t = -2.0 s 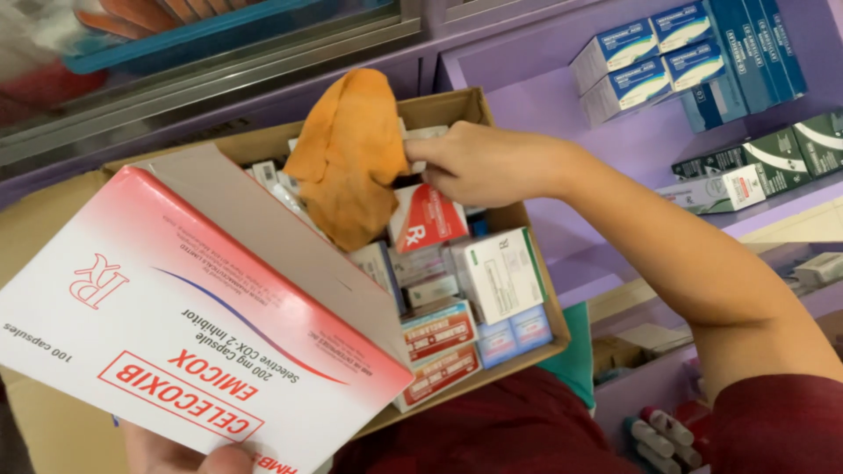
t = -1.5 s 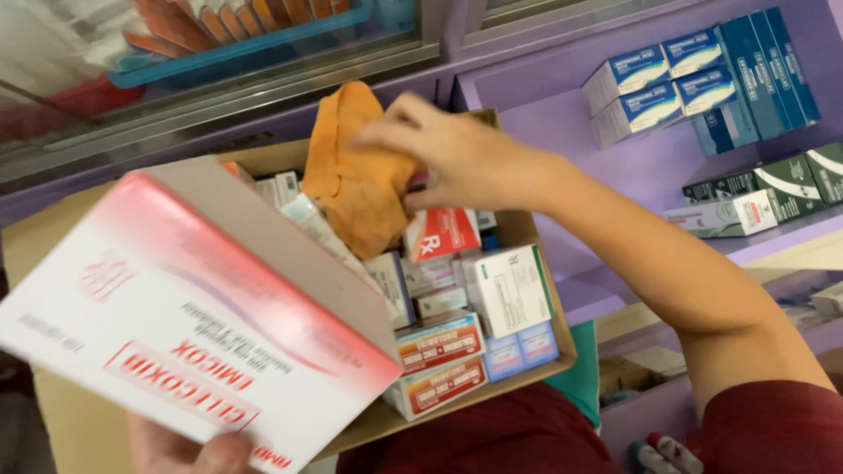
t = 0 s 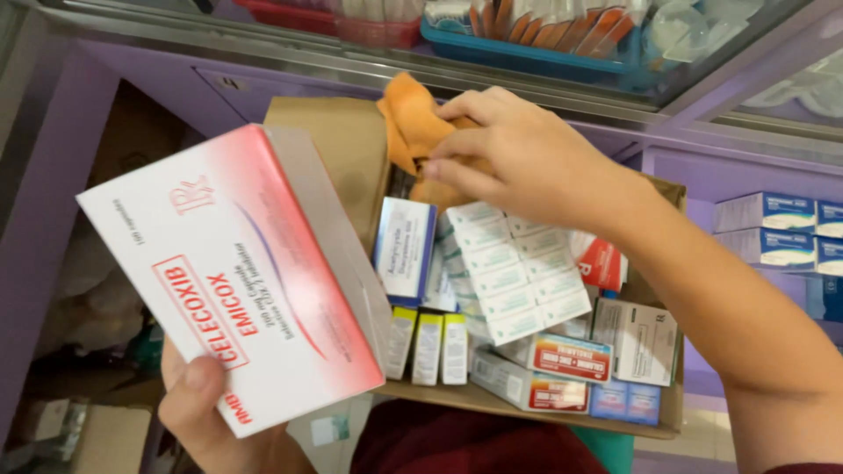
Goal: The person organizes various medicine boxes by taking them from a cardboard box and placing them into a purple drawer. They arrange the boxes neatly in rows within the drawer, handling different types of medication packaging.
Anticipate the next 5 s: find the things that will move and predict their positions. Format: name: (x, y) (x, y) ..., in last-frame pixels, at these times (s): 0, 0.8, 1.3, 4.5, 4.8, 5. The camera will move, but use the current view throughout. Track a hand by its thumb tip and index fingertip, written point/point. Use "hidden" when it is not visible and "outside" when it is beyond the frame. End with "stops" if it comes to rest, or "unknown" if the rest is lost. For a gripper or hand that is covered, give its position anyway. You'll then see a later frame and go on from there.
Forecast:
large white and red Celecoxib box: (237, 276) (241, 256) (237, 253) hidden hidden hidden
orange cloth: (421, 138) (425, 162) stops
wrapped pack of white and green Azithromycin boxes: (514, 270) (514, 270) (499, 262) (721, 362) (726, 356) (740, 341)
left hand: (195, 366)/(222, 279) (219, 309)/(206, 227) (212, 318)/(202, 228) unknown
right hand: (435, 178)/(440, 160) (472, 232)/(457, 164) (537, 333)/(469, 212) (689, 343)/(692, 324) (697, 332)/(696, 319) (724, 319)/(720, 304)

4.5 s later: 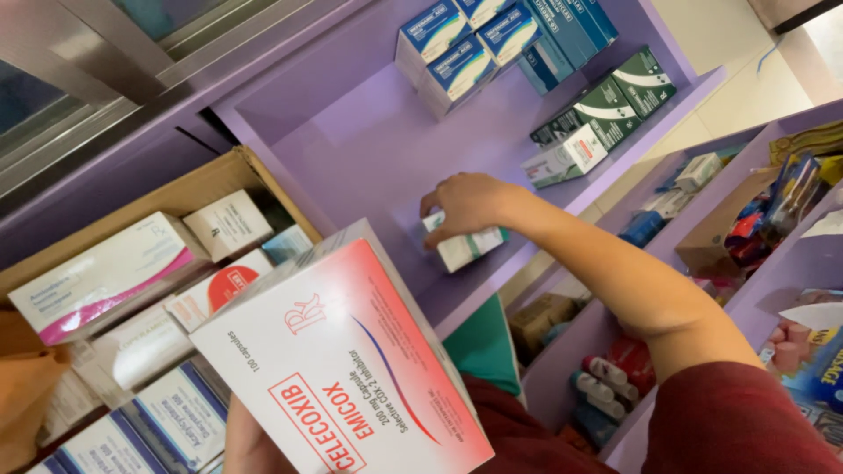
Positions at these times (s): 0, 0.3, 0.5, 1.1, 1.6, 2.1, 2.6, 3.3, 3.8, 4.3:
large white and red Celecoxib box: hidden hidden hidden (334, 413) outside outside outside outside outside outside
wrapped pack of white and green Azithromycin boxes: (464, 240) (455, 241) (446, 227) (480, 324) outside outside outside outside outside outside
right hand: (430, 250)/(429, 220) (417, 247)/(422, 220) (414, 226)/(419, 197) (483, 327)/(455, 248) outside outside outside outside outside outside

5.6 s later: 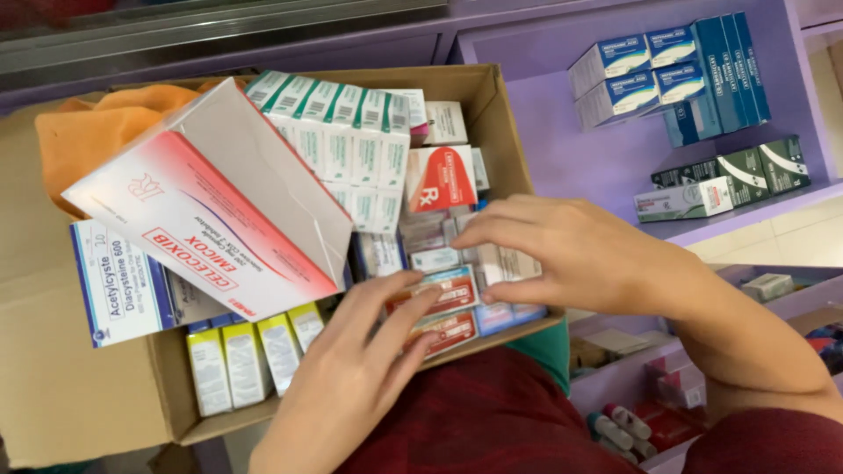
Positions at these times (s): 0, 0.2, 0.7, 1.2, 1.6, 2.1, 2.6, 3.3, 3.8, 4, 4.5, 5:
small white Rx box with green stripe: (507, 261) (503, 250) (497, 252) (494, 248) (493, 246) (476, 262) (429, 274) (426, 282) (428, 278) (448, 281) (468, 298) (568, 261)
small white Rx box with green stripe: hidden hidden hidden hidden hidden hidden (479, 241) (472, 247) (511, 227) (604, 247) (533, 275) (628, 264)
red and white Calamine box: (435, 292) (436, 292) (434, 297) (373, 307) (374, 307) (331, 324) stops
left hand: (431, 343)/(429, 293) (438, 327)/(437, 274) (441, 324)/(441, 274) (378, 334)/(378, 284) (374, 335)/(374, 283) (439, 334)/(409, 240) (424, 340)/(402, 239) (419, 354)/(430, 266) (420, 347)/(428, 255) (436, 344)/(422, 241) (474, 354)/(455, 235) (550, 315)/(548, 204)
right hand: (495, 295)/(462, 243) (516, 298)/(488, 222) (514, 295)/(474, 207) (505, 301)/(474, 203) (511, 296)/(459, 199) (506, 308)/(449, 214) (473, 280)/(469, 235) (477, 275)/(448, 215) (517, 248)/(495, 193) (596, 221)/(547, 182) (519, 229)/(473, 212) (659, 205)/(555, 177)

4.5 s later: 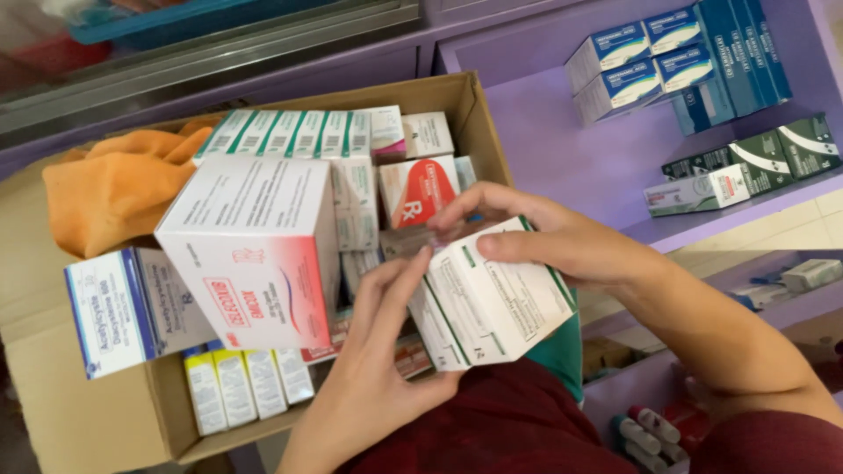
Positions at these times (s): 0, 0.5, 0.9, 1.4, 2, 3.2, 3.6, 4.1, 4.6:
small white Rx box with green stripe: (441, 316) (557, 266) (573, 212) (757, 128) (729, 70) (598, 32) (583, 45) (581, 45) (572, 43)
small white Rx box with green stripe: (503, 290) (604, 271) (609, 257) (754, 183) (720, 110) (614, 69) (598, 78) (597, 79) (583, 79)
left hand: (456, 369)/(426, 254) (528, 327)/(509, 219) (587, 304)/(517, 187) (765, 192)/(704, 85) (711, 126)/(706, 68) (597, 64)/(624, 24) (574, 86)/(559, 75) (575, 77)/(577, 75) (573, 71)/(569, 70)
right hand: (485, 244)/(446, 229) (628, 210)/(527, 187) (648, 213)/(586, 190) (810, 189)/(752, 144) (745, 144)/(729, 116) (598, 90)/(583, 87) (602, 89)/(585, 86) (606, 89)/(590, 89) (677, 43)/(660, 40)

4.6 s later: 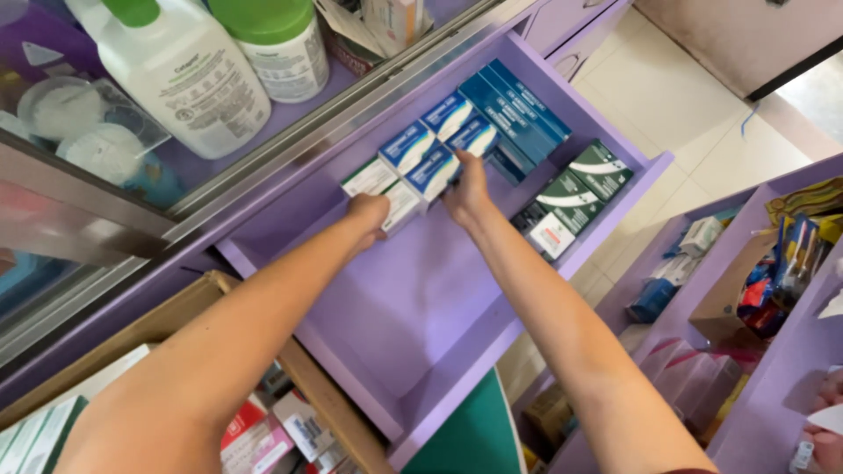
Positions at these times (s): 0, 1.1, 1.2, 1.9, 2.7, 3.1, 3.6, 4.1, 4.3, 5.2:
wrapped pack of white and green Azithromycin boxes: (40, 437) (40, 437) (40, 437) (40, 437) outside outside outside outside stops
left hand: (385, 204)/(385, 197) (429, 280)/(403, 268) (397, 354)/(384, 330) outside outside outside outside outside outside outside
right hand: (462, 152)/(452, 147) (461, 166)/(467, 158) (438, 189)/(444, 171) outside/(183, 446) (174, 442)/(136, 392) (171, 458)/(118, 397) outside outside outside outside

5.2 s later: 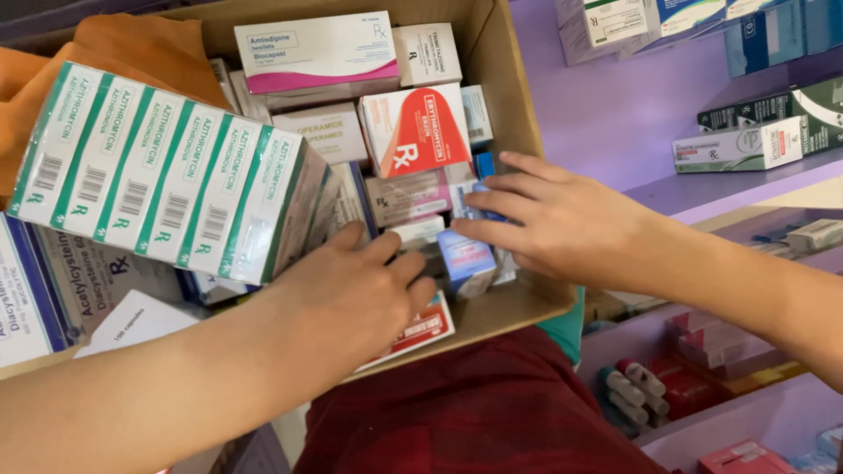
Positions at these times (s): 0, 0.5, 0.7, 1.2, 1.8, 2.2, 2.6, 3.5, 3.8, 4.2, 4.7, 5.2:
blue and white Losartan box: (466, 261) (450, 277) (457, 271) (473, 270) (465, 270) (457, 252) (459, 257) (519, 229) (577, 198) (650, 189) outside (803, 63)
blue and white Losartan box: (504, 266) hidden hidden hidden hidden hidden (500, 273) (593, 237) (657, 217) (711, 227) outside (813, 77)
left hand: (375, 319)/(410, 291) (357, 330)/(386, 301) (359, 327)/(388, 297) (355, 311)/(391, 284) (374, 299)/(398, 276) (378, 299)/(398, 276) (348, 310)/(386, 283) (601, 275)/(561, 173) (775, 162)/(679, 141) (841, 174)/(720, 126) outside (785, 101)/(819, 31)
right hand: (517, 254)/(463, 221) (472, 311)/(453, 236) (467, 310)/(467, 235) (496, 309)/(446, 271) (514, 291)/(465, 265) (495, 277)/(449, 265) (503, 290)/(442, 261) (605, 250)/(593, 54) (636, 201)/outside (789, 211)/outside outside (784, 81)/(838, 21)

